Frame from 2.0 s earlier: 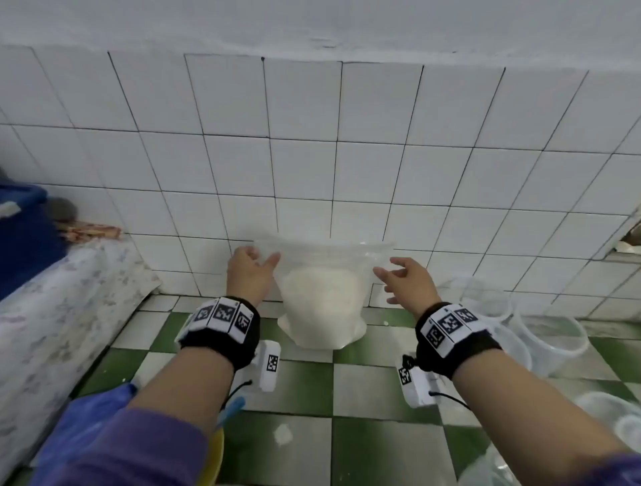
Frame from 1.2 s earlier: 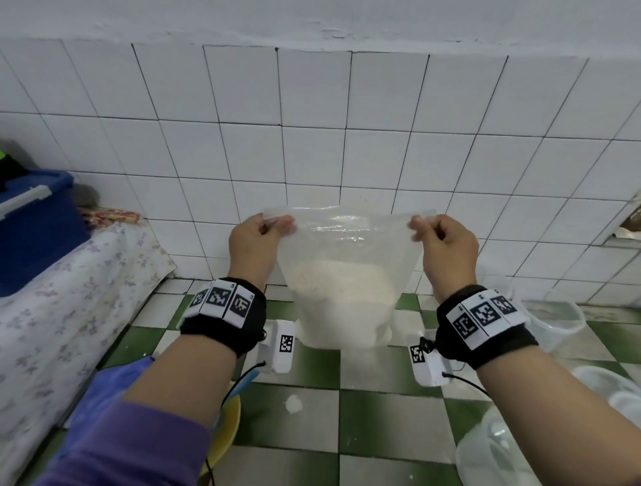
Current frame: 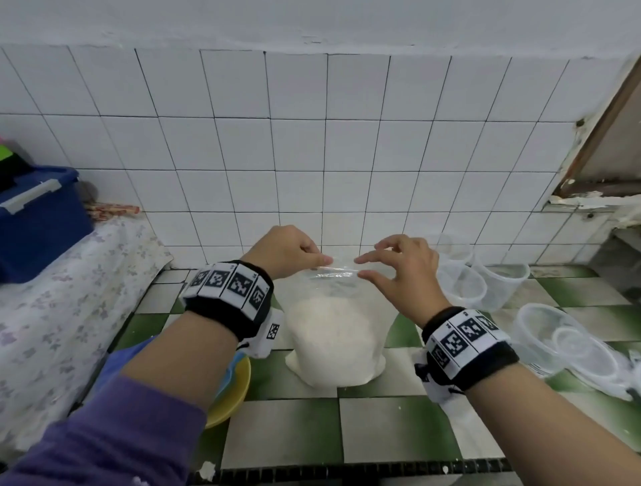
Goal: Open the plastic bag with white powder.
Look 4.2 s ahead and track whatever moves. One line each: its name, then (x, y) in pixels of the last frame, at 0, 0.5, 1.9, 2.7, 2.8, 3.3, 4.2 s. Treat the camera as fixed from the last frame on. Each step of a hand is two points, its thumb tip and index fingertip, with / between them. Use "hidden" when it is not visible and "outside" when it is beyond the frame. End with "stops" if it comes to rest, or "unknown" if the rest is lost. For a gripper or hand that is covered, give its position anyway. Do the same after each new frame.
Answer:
left hand: (331, 261)/(318, 268) (332, 251)/(321, 259) (308, 249)/(288, 273) (288, 290)/(290, 280) (288, 290)/(290, 281) (294, 293)/(284, 290) (289, 286)/(295, 291)
right hand: (358, 274)/(357, 264) (360, 278)/(360, 262) (377, 261)/(390, 274) (389, 296)/(386, 288) (387, 299)/(390, 290) (372, 290)/(378, 299) (372, 284)/(366, 293)

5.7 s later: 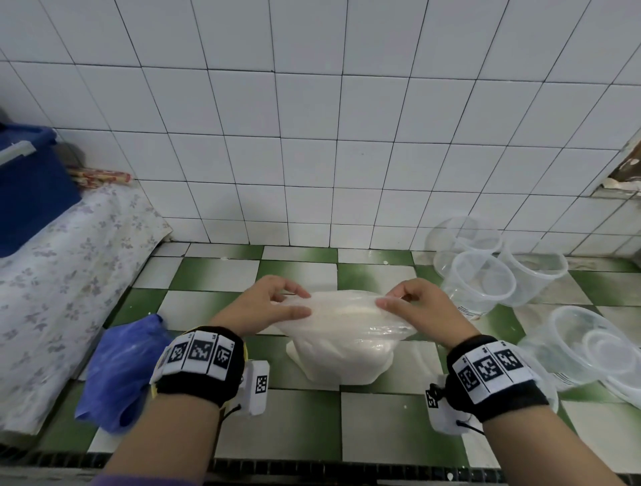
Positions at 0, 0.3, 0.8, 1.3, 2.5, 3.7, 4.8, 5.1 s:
left hand: (309, 310)/(304, 301) (300, 280)/(302, 296) (287, 293)/(278, 311) (272, 300)/(280, 304) (283, 293)/(305, 305) (285, 324)/(300, 323) (298, 315)/(300, 318) (293, 296)/(316, 305)
right hand: (377, 303)/(386, 309) (383, 279)/(388, 300) (398, 298)/(410, 315) (404, 311)/(402, 310) (388, 296)/(385, 306) (398, 332)/(384, 321) (391, 311)/(393, 318) (402, 302)/(362, 318)

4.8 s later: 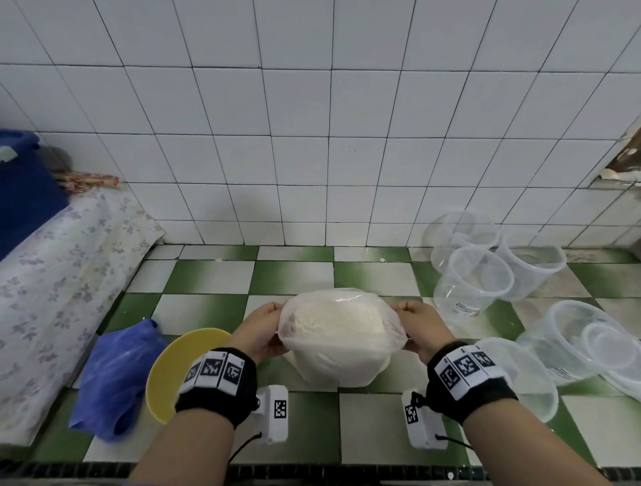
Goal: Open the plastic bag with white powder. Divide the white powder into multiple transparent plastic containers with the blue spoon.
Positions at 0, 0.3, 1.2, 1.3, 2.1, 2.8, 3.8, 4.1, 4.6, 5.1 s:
clear plastic bag of white powder: (340, 337) (337, 335) (331, 286) (332, 278) (332, 274) stops
transparent plastic container: (514, 379) (514, 379) (514, 379) (514, 379) (514, 379) (514, 379) (332, 348) (327, 345) stops
blue plastic scoop: (204, 368) (204, 368) (204, 368) (204, 368) (204, 368) (204, 368) (204, 368) (204, 368) (204, 368) (192, 377)
left hand: (294, 318)/(296, 320) (287, 298)/(312, 307) (280, 252)/(320, 265) (279, 243)/(320, 257) (292, 254)/(306, 259) (339, 310)/(337, 323) (302, 338)/(304, 338) (260, 330)/(269, 335) (171, 347)/(167, 336) (158, 348)/(166, 347)
right hand: (388, 310)/(390, 318) (399, 301)/(358, 319) (377, 252)/(346, 272) (375, 246)/(343, 266) (377, 259)/(366, 270) (526, 355)/(530, 341) (354, 317)/(356, 324) (329, 300)/(328, 288) (237, 374)/(224, 346) (219, 365)/(212, 351)

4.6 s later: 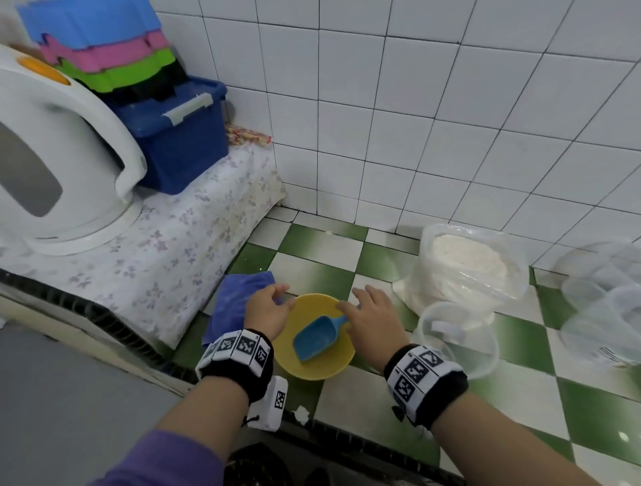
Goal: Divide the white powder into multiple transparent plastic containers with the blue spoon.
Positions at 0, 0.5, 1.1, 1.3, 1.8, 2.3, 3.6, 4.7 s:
clear plastic bag of white powder: (466, 273) (466, 273) (466, 273) (466, 273) (466, 273) (469, 272) (477, 274) (488, 271)
blue plastic scoop: (320, 336) (310, 335) (376, 269) (462, 254) (527, 258) (494, 264) (500, 262) (485, 329)
left hand: (292, 302)/(287, 291) (279, 300)/(284, 300) (318, 250)/(315, 243) (370, 247)/(365, 243) (433, 245)/(423, 244) (439, 244)/(442, 242) (435, 258)/(438, 241) (434, 304)/(430, 306)
right hand: (349, 345)/(340, 316) (333, 332)/(326, 317) (413, 272)/(404, 262) (507, 267)/(500, 255) (579, 290)/(554, 272) (518, 268)/(503, 258) (532, 268)/(521, 262) (516, 331)/(503, 325)

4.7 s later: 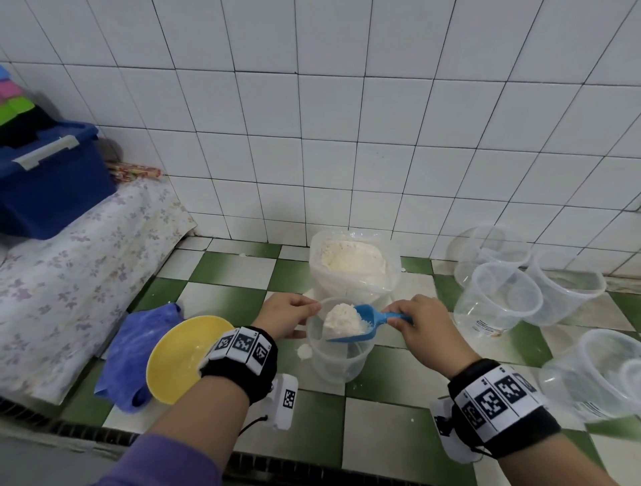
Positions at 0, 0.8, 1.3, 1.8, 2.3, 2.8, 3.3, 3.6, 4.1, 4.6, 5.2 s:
blue plastic scoop: (361, 323) (354, 324) (356, 326) (357, 331) (365, 299) (388, 248) (375, 260) (369, 262) (370, 266) (365, 262) (373, 269)
left hand: (320, 308)/(320, 310) (322, 307)/(321, 311) (324, 310)/(322, 313) (325, 310)/(323, 313) (303, 284)/(312, 301) (314, 258)/(315, 255) (315, 260)/(319, 257) (314, 260)/(319, 257) (314, 261)/(319, 257) (313, 266)/(318, 261) (317, 279)/(311, 274)
right hand: (389, 319)/(381, 316) (387, 334)/(381, 327) (391, 337)/(393, 331) (395, 338)/(398, 337) (402, 311)/(407, 303) (430, 278)/(416, 264) (399, 269)/(390, 263) (382, 269)/(381, 268) (380, 273)/(381, 275) (388, 265)/(388, 271) (403, 274)/(402, 281)

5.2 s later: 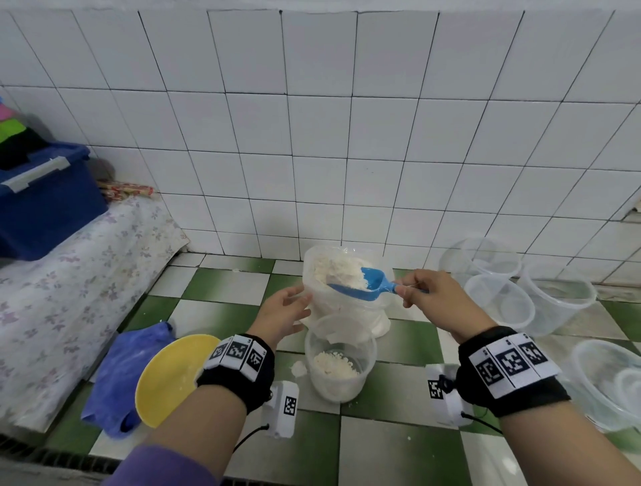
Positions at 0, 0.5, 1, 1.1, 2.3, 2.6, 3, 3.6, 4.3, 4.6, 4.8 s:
blue plastic scoop: (366, 285) (361, 333) (362, 337) (355, 332) (352, 338) (360, 314) (376, 262) (367, 269) (362, 272) (363, 277) (361, 278)
left hand: (310, 295)/(304, 290) (311, 327)/(312, 327) (312, 331)/(314, 329) (313, 330)/(315, 328) (314, 324)/(316, 327) (295, 293)/(303, 302) (304, 271)/(307, 271) (306, 270)/(317, 266) stops
right hand: (396, 289)/(395, 296) (396, 334)/(398, 343) (381, 339)/(377, 334) (382, 340)/(375, 334) (384, 339)/(373, 337) (395, 318)/(385, 319) (405, 277)/(399, 269) (395, 278)/(385, 271) (384, 282)/(376, 279) (381, 282)/(377, 286) (381, 281)/(379, 287)

